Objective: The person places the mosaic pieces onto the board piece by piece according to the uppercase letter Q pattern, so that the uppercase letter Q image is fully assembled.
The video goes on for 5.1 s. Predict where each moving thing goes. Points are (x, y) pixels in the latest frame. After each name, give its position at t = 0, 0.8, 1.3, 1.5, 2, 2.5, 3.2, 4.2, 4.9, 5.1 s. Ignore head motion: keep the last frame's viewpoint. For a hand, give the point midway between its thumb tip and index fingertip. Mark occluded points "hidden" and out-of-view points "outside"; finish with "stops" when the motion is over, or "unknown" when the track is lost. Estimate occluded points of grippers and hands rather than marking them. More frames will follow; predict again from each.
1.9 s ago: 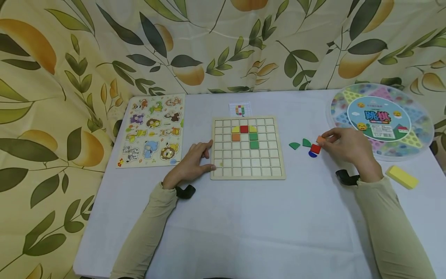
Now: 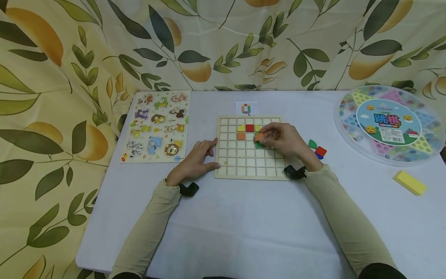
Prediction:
orange square tile: (259, 137) (243, 144) stops
green quarter-circle tile: (301, 147) (301, 147) (301, 147) (301, 147) (301, 147) (301, 146) (301, 146) (286, 136) (260, 136) (255, 138)
right hand: (268, 137) (252, 144) (251, 144) (250, 144) (252, 144) (287, 142) (306, 147) (293, 131) (269, 136) (263, 139)

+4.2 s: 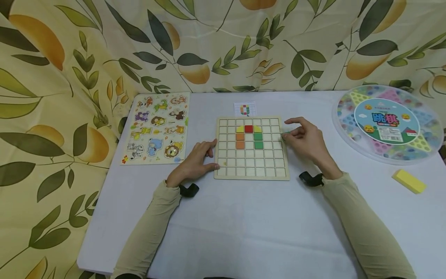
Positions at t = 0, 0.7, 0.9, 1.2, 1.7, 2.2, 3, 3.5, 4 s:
green quarter-circle tile: (284, 136) (258, 137) (254, 138) (248, 142) (242, 150) stops
right hand: (292, 131) (267, 136) (261, 139) (257, 143) (251, 152) (250, 154) (250, 154) (268, 151) (313, 148)

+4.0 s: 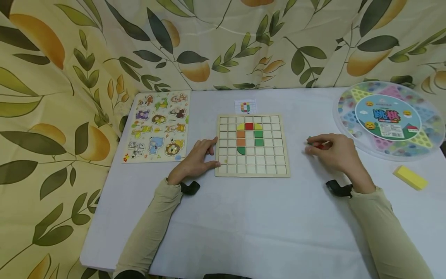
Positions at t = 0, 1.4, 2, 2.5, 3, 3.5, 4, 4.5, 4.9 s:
red square tile: (321, 146) (320, 147) (317, 141) (295, 143) (276, 143) (260, 146) (253, 150) stops
right hand: (314, 145) (330, 148) (324, 137) (304, 143) (285, 144) (270, 147) (263, 151) (260, 152) (259, 152)

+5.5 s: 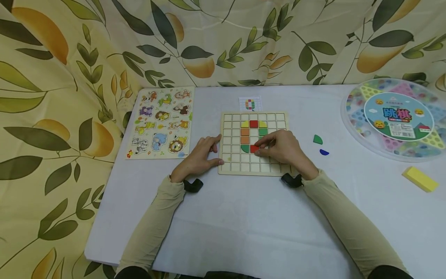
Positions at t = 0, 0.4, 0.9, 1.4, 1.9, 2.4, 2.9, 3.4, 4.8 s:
green quarter-circle tile: (318, 139) (318, 139) (318, 139) (316, 139) (311, 137) (306, 140) (297, 140) (279, 144) (263, 149)
right hand: (264, 150) (282, 141) (323, 135) (328, 142) (320, 136) (316, 141) (303, 139) (287, 144) (273, 149)

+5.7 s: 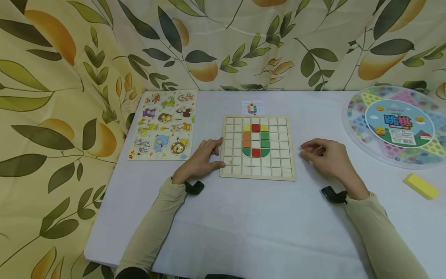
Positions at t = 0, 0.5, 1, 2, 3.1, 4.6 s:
blue semicircle tile: (325, 157) (325, 157) (323, 153) (272, 156) (264, 162) (265, 163)
right hand: (309, 150) (331, 154) (331, 153) (281, 157) (276, 165) (276, 165)

